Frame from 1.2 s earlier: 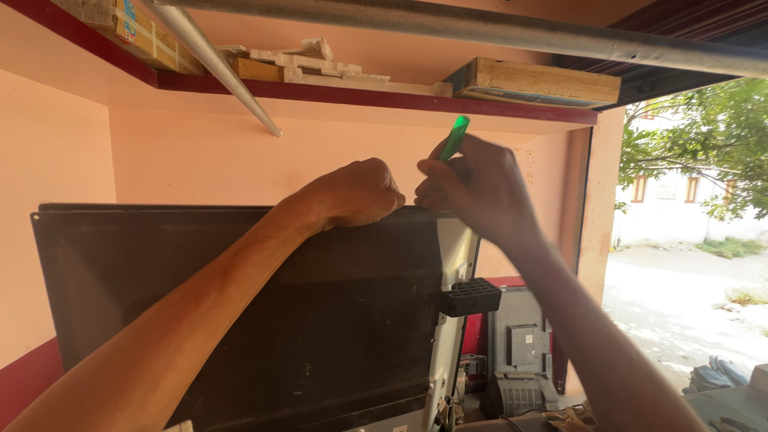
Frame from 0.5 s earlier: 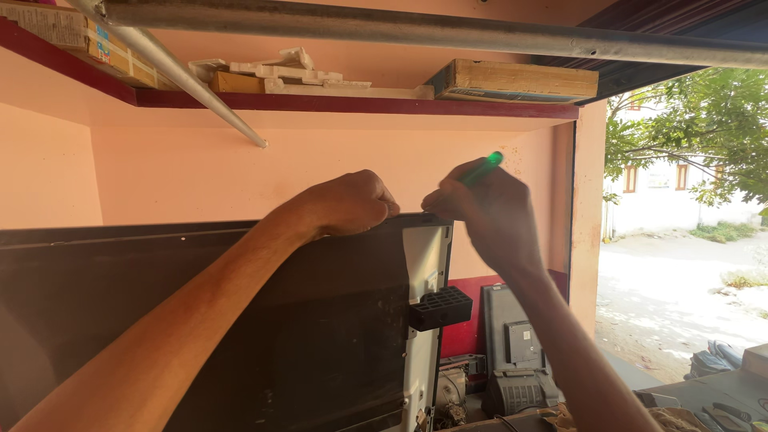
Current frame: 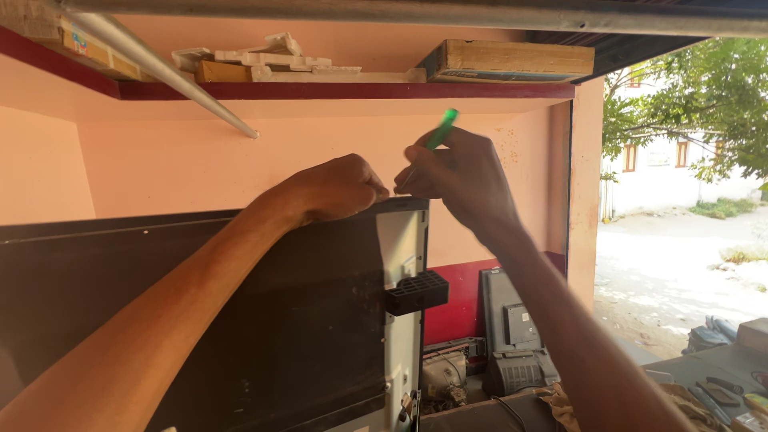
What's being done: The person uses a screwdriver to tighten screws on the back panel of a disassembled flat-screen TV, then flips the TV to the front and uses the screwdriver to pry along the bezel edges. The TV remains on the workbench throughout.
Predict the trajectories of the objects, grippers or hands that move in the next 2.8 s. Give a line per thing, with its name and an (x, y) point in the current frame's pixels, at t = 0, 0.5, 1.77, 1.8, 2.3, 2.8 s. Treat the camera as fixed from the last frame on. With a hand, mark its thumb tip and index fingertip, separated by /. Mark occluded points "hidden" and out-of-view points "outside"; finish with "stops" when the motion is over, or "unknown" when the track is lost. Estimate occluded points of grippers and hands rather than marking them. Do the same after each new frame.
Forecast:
green-handled screwdriver: (432, 142) (471, 246) (454, 241) (455, 241) (445, 322) (420, 338)
black flat-screen TV: (228, 348) (256, 337) (260, 344) (260, 345) (271, 384) hidden
left hand: (376, 199)/(370, 205) (400, 195)/(365, 216) (399, 195)/(369, 219) (400, 194)/(370, 218) (412, 181)/(379, 202) unknown
right hand: (421, 148)/(422, 152) (458, 231)/(455, 229) (445, 221)/(431, 222) (448, 223)/(432, 222) (430, 313)/(414, 304) (405, 333)/(397, 341)

